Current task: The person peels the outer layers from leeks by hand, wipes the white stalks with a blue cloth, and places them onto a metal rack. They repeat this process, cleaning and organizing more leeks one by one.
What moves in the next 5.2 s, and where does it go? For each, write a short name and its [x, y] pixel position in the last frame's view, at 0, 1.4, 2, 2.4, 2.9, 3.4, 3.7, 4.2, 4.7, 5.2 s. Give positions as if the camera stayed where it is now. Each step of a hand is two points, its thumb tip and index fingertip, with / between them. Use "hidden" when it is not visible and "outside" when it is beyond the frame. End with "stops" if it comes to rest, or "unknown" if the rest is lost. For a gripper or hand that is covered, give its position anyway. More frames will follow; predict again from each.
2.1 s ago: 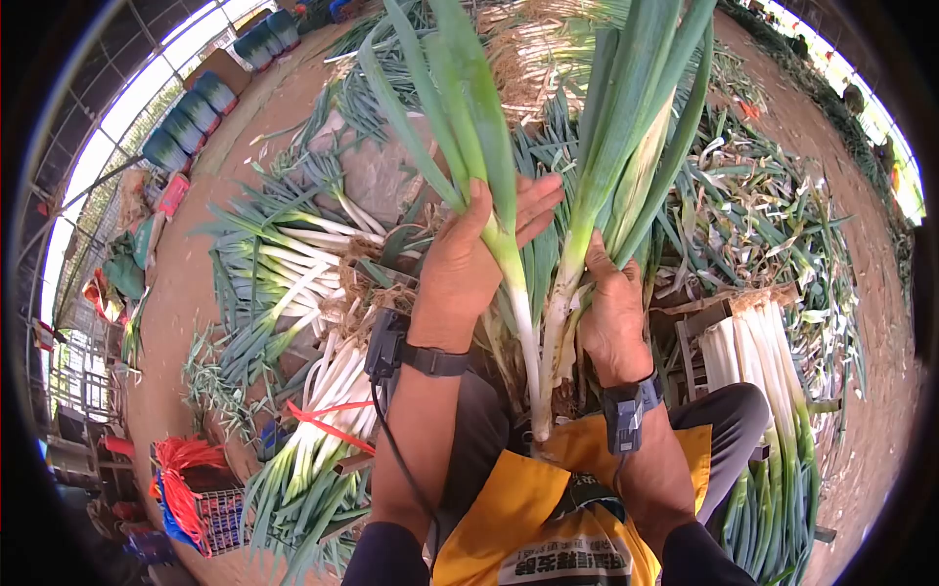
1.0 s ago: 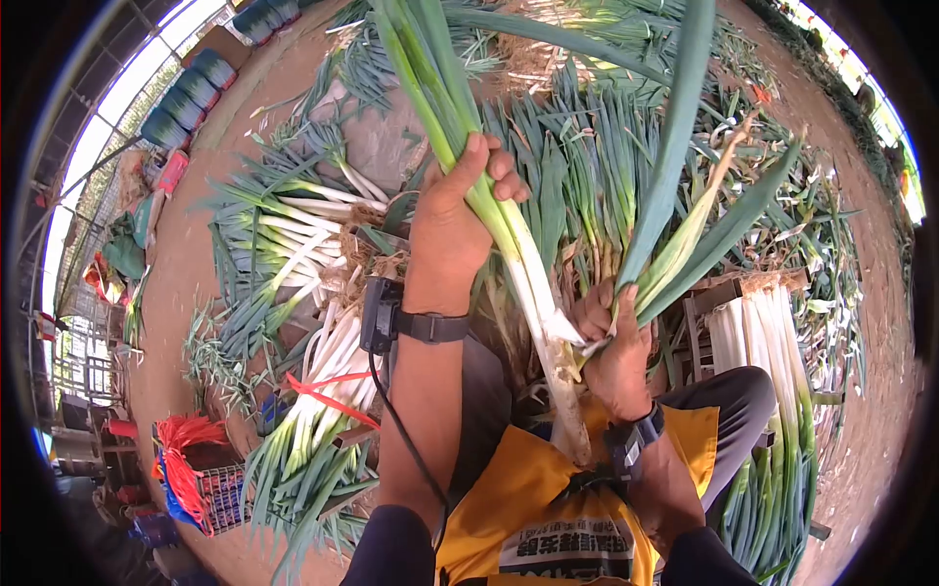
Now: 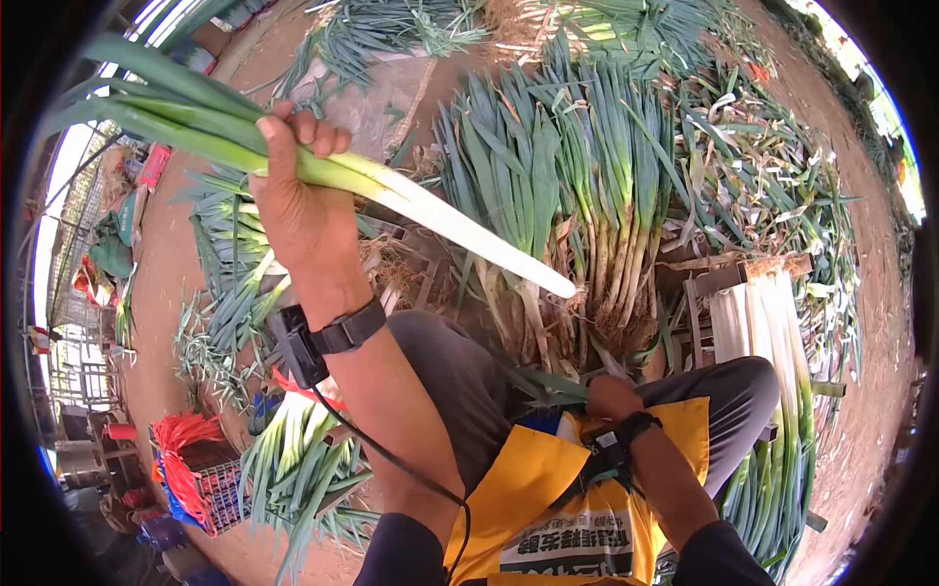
pair of leeks: [357, 176] [403, 183] [423, 172] [456, 172] [476, 182] [418, 189] [402, 171] [393, 185] [419, 189] [387, 188]
blue cloth: [540, 420] [513, 441] [617, 267] [499, 244] [603, 295] [550, 367] [646, 257] [602, 406] [530, 409] [530, 409]
left hand: [260, 125]/[290, 107] [341, 120]/[344, 105] [377, 114]/[382, 87] [437, 114]/[453, 98] [436, 109]/[453, 94] [357, 121]/[389, 114] [335, 131]/[374, 118] [297, 135]/[338, 115] [299, 123]/[361, 103] [271, 139]/[321, 111]
right hand: [592, 403]/[600, 398] [523, 452]/[503, 432] [687, 268]/[675, 236] [510, 231]/[527, 179] [626, 277]/[643, 245] [581, 367]/[580, 338] [644, 286]/[643, 240] [548, 431]/[544, 427] [609, 333]/[619, 297] [647, 330]/[649, 322]

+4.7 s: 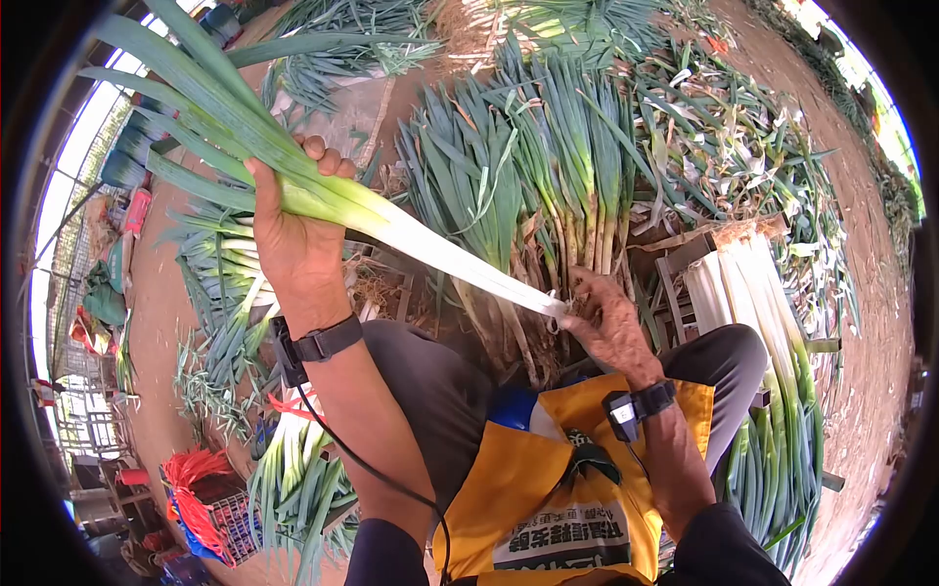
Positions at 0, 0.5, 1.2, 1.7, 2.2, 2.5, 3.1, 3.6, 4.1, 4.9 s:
pair of leeks: [352, 205] [329, 208] [386, 202] [369, 203] [562, 177] [744, 235] hidden hidden [873, 431] [808, 351]
left hand: [245, 164]/[294, 140] [227, 180]/[265, 150] [287, 154]/[327, 142] [234, 168]/[276, 147] [326, 154]/[410, 110] [630, 199]/[688, 183] [706, 301]/[696, 304] [677, 296]/[667, 308] [698, 304]/[684, 314] [769, 311]/[769, 290]
right hand: [570, 318]/[575, 281] [619, 312]/[621, 304] [611, 318]/[607, 323] [625, 322]/[630, 318] [625, 208]/[583, 202] [782, 214]/[752, 210] unknown

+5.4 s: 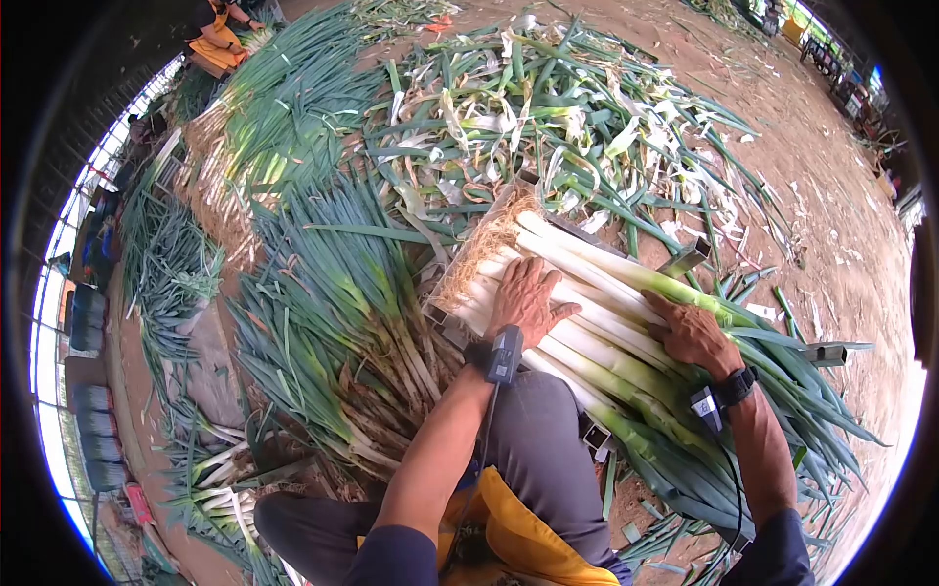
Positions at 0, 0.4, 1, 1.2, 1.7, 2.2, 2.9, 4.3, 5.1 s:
left hand: [578, 307]/[555, 276] [577, 307]/[548, 251] [582, 302]/[546, 257] [580, 305]/[544, 258] [575, 300]/[543, 257] [576, 299]/[543, 257] [575, 300]/[545, 258] [576, 298]/[545, 254] [582, 270]/[557, 217]
right hand: [655, 331]/[651, 293] [642, 321]/[637, 284] [635, 315]/[628, 291] [637, 312]/[627, 292] [724, 389]/[739, 336] [738, 393]/[756, 336] [754, 413]/[789, 372] [678, 302]/[692, 293] [663, 309]/[684, 281]

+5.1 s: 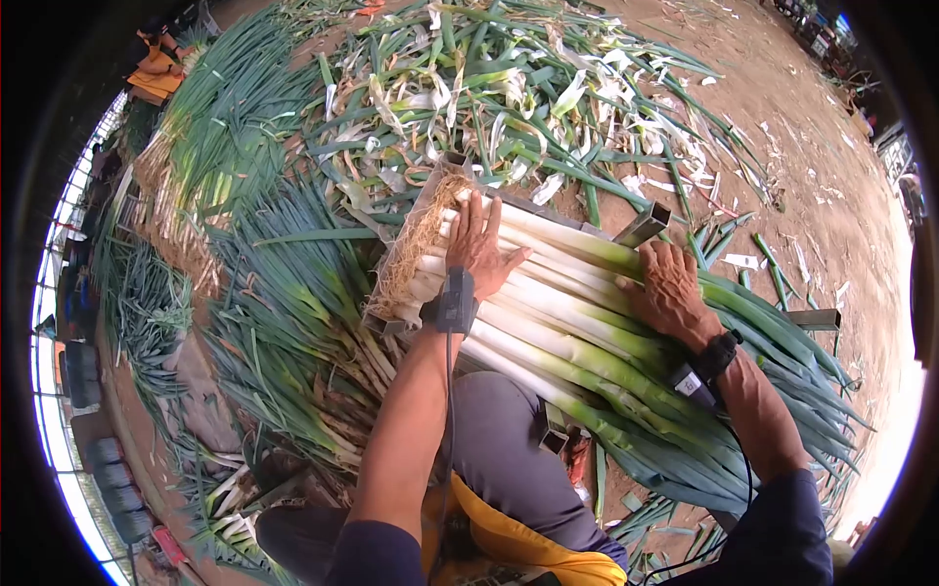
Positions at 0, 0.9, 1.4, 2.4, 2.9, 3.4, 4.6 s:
single leek: hidden hidden hidden [210, 463] [212, 517] [220, 528] [198, 538]
withered yellow leek leaf: hidden hidden hidden [171, 441] [162, 495] [167, 497] [312, 359]
left hand: [528, 251]/[493, 197] [222, 441]/[240, 425] [182, 491]/[198, 475] [184, 494]/[200, 480] [171, 509]/[175, 483] [169, 520]/[170, 489] [165, 535]/[171, 521]
right hand: [624, 284]/[646, 250] [641, 277]/[635, 237] [351, 459]/[350, 442] [277, 518]/[275, 497] [284, 549]/[267, 524] [224, 524]/[210, 513] [331, 375]/[324, 361]

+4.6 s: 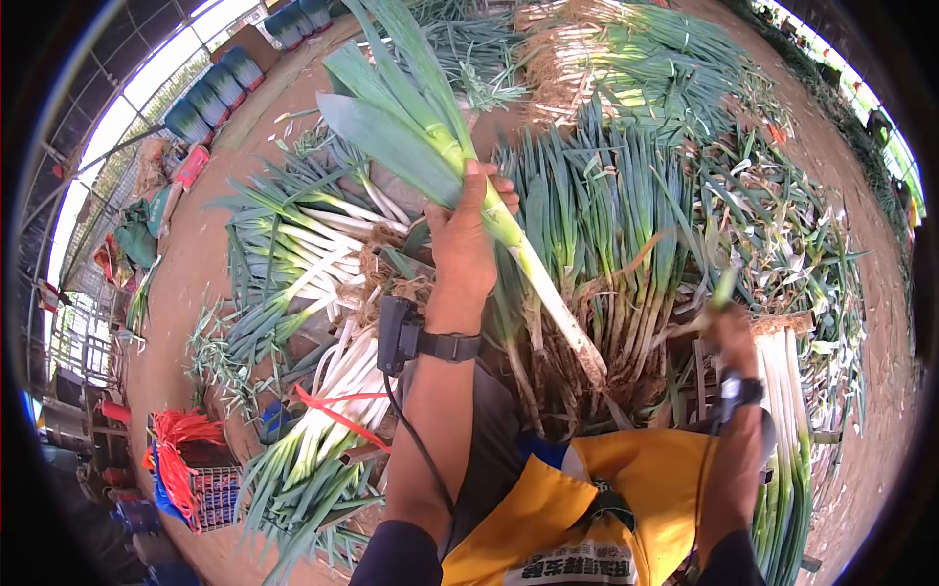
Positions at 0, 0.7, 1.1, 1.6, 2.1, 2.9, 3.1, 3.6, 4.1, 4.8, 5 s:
single leek: [506, 230] [594, 254] [577, 255] [581, 250] [576, 239] [485, 209] [480, 212] [541, 230] [545, 244] [512, 254] [498, 254]
green outer leek leaf: hidden [520, 97] [538, 107] [574, 150] [513, 340] [573, 343] [766, 209] hidden hidden hidden hidden
pale leek sheath: hidden hidden hidden hidden hidden hidden hidden hidden [564, 314] [625, 346] [584, 377]
left hand: [474, 161]/[489, 170] [537, 174]/[575, 181] [563, 191]/[584, 186] [573, 206]/[592, 204] [580, 200]/[590, 210] [462, 162]/[485, 160] [469, 165]/[488, 163] [536, 179]/[561, 185] [527, 179]/[571, 194] [440, 166]/[520, 211] [417, 164]/[496, 199]
right hand: [718, 322]/[715, 309] [585, 279]/[599, 244] [576, 277]/[595, 250] [583, 283]/[608, 267] [587, 299]/[584, 281] [645, 401]/[645, 406] [805, 269]/[792, 277] [576, 330]/[580, 310] [584, 327]/[578, 319] [615, 342]/[608, 348] [587, 409]/[600, 379]

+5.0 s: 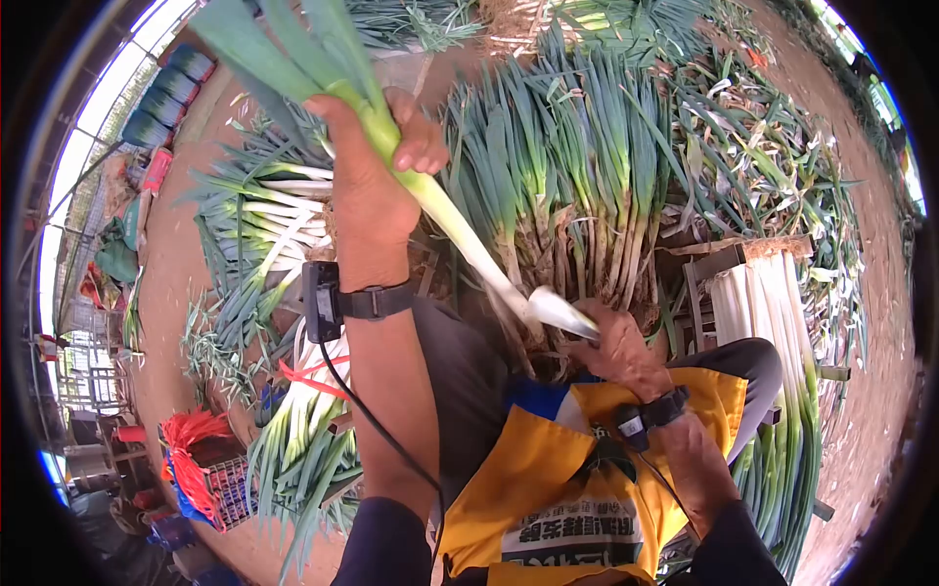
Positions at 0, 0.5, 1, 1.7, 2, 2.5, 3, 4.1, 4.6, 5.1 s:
single leek: [414, 180] [366, 167] [398, 148] [464, 158] [485, 158] [505, 173] [523, 187] [519, 201] [439, 167] [505, 172]
pale leek sheath: [560, 312] [685, 192] hidden hidden hidden hidden hidden hidden hidden hidden
green outer leek leaf: hidden hidden hidden hidden hidden [471, 19] [515, 36] [563, 68] [874, 136] hidden
left hand: [301, 101]/[404, 119] [245, 132]/[337, 123] [292, 117]/[367, 90] [402, 90]/[450, 91] [381, 88]/[465, 65] [448, 96]/[508, 92] [486, 113]/[527, 111] [507, 126]/[513, 128] [416, 103]/[427, 100] [481, 106]/[496, 107]
right hand: [567, 348]/[579, 313] [685, 225]/[702, 186] [592, 330]/[582, 316] [509, 235]/[506, 214] [540, 245]/[517, 239] [502, 194]/[517, 146] [513, 188]/[524, 152] [539, 267]/[542, 252] [860, 175]/[866, 173] [554, 293]/[556, 262]

